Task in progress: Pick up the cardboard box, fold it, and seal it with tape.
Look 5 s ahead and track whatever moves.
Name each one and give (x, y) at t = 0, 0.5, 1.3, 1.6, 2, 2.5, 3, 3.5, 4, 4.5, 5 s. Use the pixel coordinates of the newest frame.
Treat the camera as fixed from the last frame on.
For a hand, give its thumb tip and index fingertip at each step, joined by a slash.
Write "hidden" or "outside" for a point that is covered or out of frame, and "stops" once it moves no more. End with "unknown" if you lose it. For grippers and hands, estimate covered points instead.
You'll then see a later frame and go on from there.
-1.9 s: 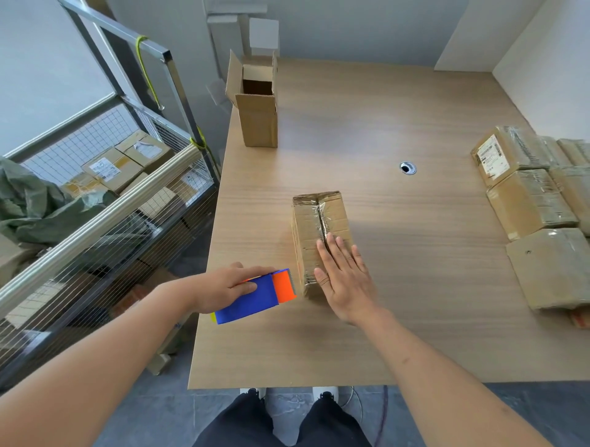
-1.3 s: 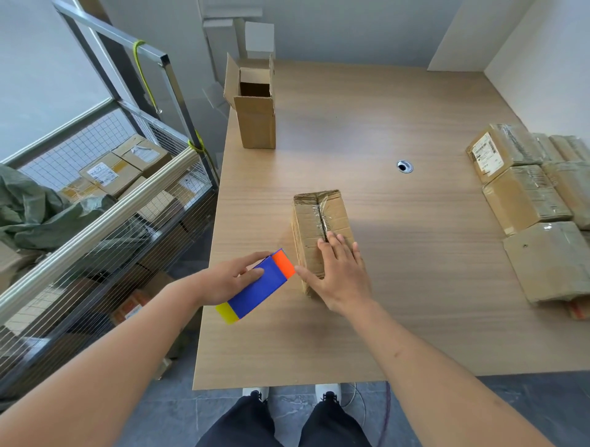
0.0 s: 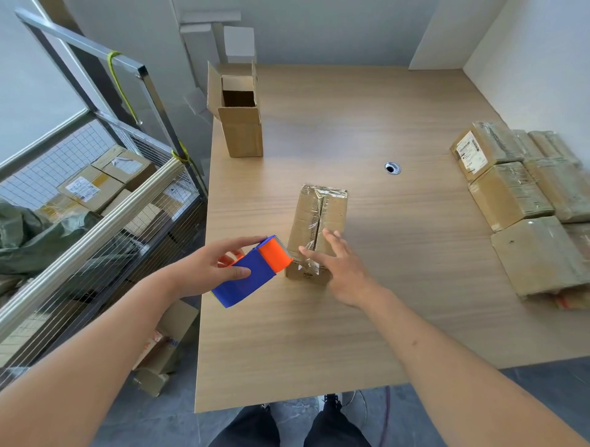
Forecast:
blue and orange tape dispenser: (250, 272) (250, 274) (266, 281) (276, 282) (270, 284) (258, 271) (279, 273) (260, 283) (267, 281) (269, 288) (264, 291)
left hand: (250, 269)/(263, 236) (250, 272)/(265, 239) (257, 286)/(281, 247) (270, 287)/(292, 249) (268, 281)/(291, 248) (260, 265)/(285, 244) (279, 268)/(302, 245) (257, 276)/(276, 252) (271, 268)/(286, 256) (274, 269)/(280, 270) (267, 283)/(272, 257)
right hand: (343, 275)/(302, 245) (302, 267)/(316, 233) (296, 258)/(295, 262) (302, 258)/(306, 261) (345, 252)/(348, 263) (353, 255)/(353, 264) (334, 244)/(330, 224) (329, 248)/(321, 228) (326, 248)/(321, 226) (325, 247)/(321, 226) (310, 253)/(319, 227)

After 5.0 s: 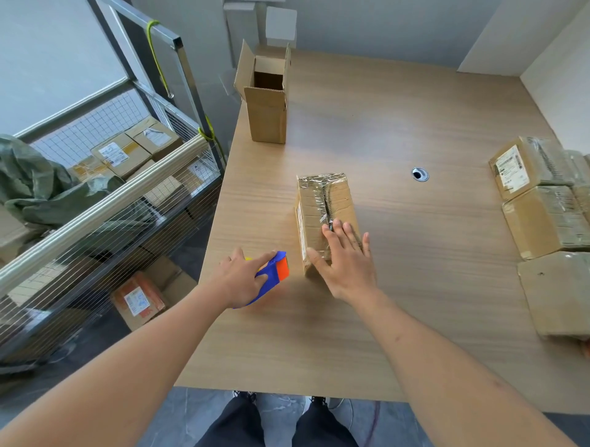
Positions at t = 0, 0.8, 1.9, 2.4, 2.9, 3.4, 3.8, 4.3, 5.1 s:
blue and orange tape dispenser: (261, 279) (258, 282) (242, 280) stops
taped cardboard box with red print: (326, 222) (327, 222) (334, 230) (334, 231) (338, 235) (339, 234) (344, 237) (342, 234) (350, 236)
left hand: (264, 271)/(274, 247) (265, 269)/(271, 246) (314, 271)/(318, 253) (320, 274)/(317, 254) (330, 272)/(341, 255) (332, 275)/(341, 258) (336, 270)/(334, 241) (328, 268)/(328, 247) (329, 256)/(347, 239)
right hand: (312, 248)/(326, 223) (303, 256)/(329, 233) (335, 268)/(336, 241) (345, 270)/(336, 251) (360, 275)/(361, 264) (369, 275)/(358, 269) (361, 259)/(366, 265) (360, 257)/(365, 252) (349, 283)/(363, 252)

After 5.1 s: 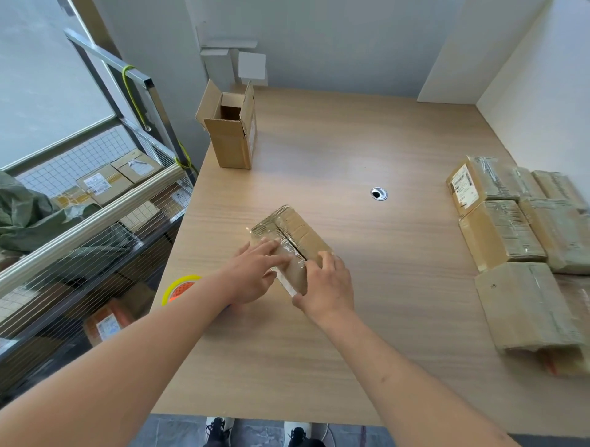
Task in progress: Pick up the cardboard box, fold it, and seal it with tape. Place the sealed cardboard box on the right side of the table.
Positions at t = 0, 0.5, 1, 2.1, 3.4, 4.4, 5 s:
left hand: (273, 270)/(292, 253) (267, 274)/(283, 254) (257, 281)/(270, 258) (264, 287)/(273, 264) (250, 287)/(270, 272) (244, 259)/(270, 236) (245, 252)/(252, 226)
right hand: (291, 296)/(307, 266) (337, 275)/(323, 265) (291, 262)/(308, 239) (294, 298)/(293, 279) (287, 287)/(289, 269) (254, 282)/(290, 239) (258, 256)/(295, 220)

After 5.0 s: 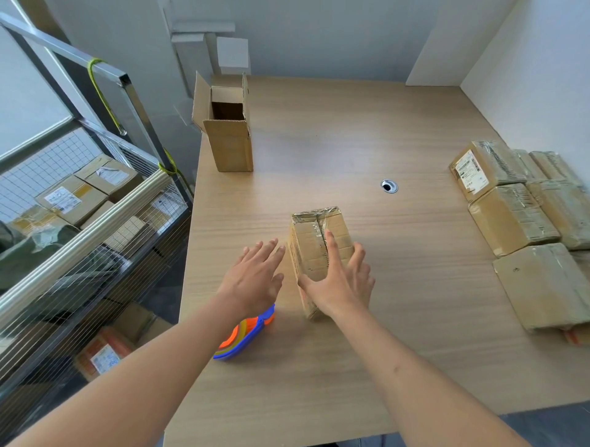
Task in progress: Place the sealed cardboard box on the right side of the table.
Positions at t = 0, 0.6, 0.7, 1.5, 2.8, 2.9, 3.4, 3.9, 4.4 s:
taped cardboard box with red print: (324, 260) (339, 247) (349, 242) (495, 251) (456, 171) (450, 169) (416, 184) (415, 188) (430, 178)
left hand: (281, 271)/(282, 241) (286, 245)/(285, 207) (296, 238)/(296, 198) (584, 300)/(560, 241) (537, 135)/(515, 117) (522, 132)/(502, 117) (456, 152)/(443, 141) (443, 167)/(431, 156) (491, 152)/(469, 143)
right hand: (297, 274)/(331, 230) (313, 259)/(345, 223) (324, 252)/(361, 216) outside outside/(589, 117) (574, 125)/(571, 115) (475, 149)/(486, 140) (458, 160)/(472, 153) (512, 143)/(504, 140)

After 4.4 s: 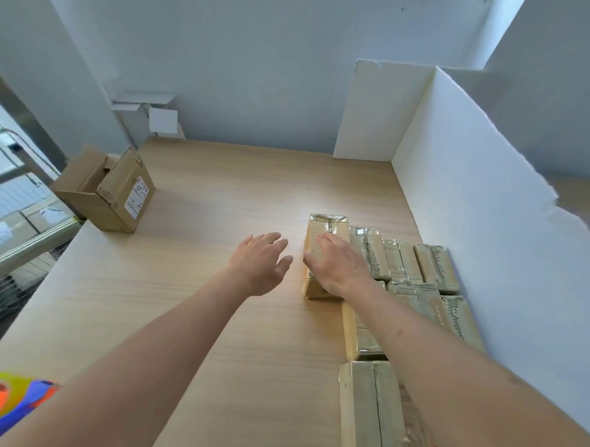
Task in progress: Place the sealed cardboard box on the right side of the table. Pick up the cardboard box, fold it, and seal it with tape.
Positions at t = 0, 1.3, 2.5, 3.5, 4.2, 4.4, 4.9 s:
taped cardboard box with red print: (326, 255) (349, 254) stops
cardboard box with white label: (107, 191) (107, 191) (103, 187) (98, 303) (104, 320) (97, 324) (101, 325)
left hand: (288, 255)/(284, 240) outside (19, 202)/(34, 189) (40, 322)/(33, 318) (37, 357)/(58, 341) (31, 350)/(53, 335) (49, 332)/(64, 297)
right hand: (308, 250)/(319, 242) outside (64, 199)/(76, 191) (106, 311)/(114, 308) (113, 317)/(130, 285) (120, 314)/(138, 278) (92, 337)/(128, 313)

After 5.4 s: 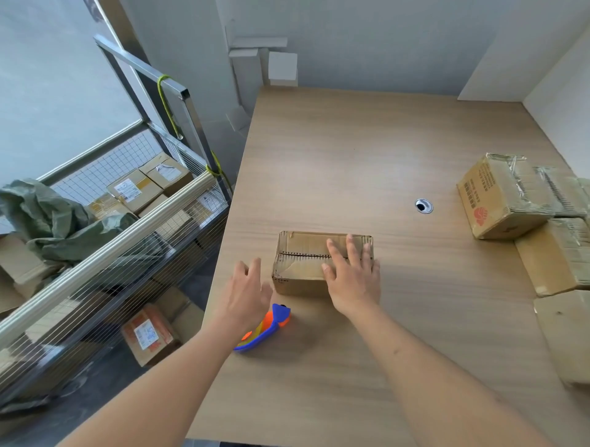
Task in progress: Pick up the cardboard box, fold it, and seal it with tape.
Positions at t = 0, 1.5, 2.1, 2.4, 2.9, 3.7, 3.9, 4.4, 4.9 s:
blue and orange tape dispenser: (257, 328) (278, 262) (275, 260) (276, 260) (278, 259) (280, 262) (281, 260) (278, 260) (270, 264)
cardboard box with white label: (322, 263) (310, 277) (310, 277) (310, 277) (310, 277) (310, 277) (310, 277) (310, 277) (301, 276)
left hand: (267, 280)/(259, 259) (267, 278)/(303, 250) (264, 280)/(298, 251) (263, 281)/(299, 251) (288, 276)/(300, 249) (288, 276)/(300, 251) (286, 277)/(300, 251) (288, 275)/(303, 251) (286, 255)/(302, 245)
right hand: (326, 262)/(331, 239) (330, 263)/(325, 262) (317, 265)/(310, 267) (325, 269)/(310, 264) (319, 259)/(313, 261) (379, 274)/(379, 279) (371, 274)/(368, 278) (366, 262)/(367, 246) (337, 259)/(342, 237)

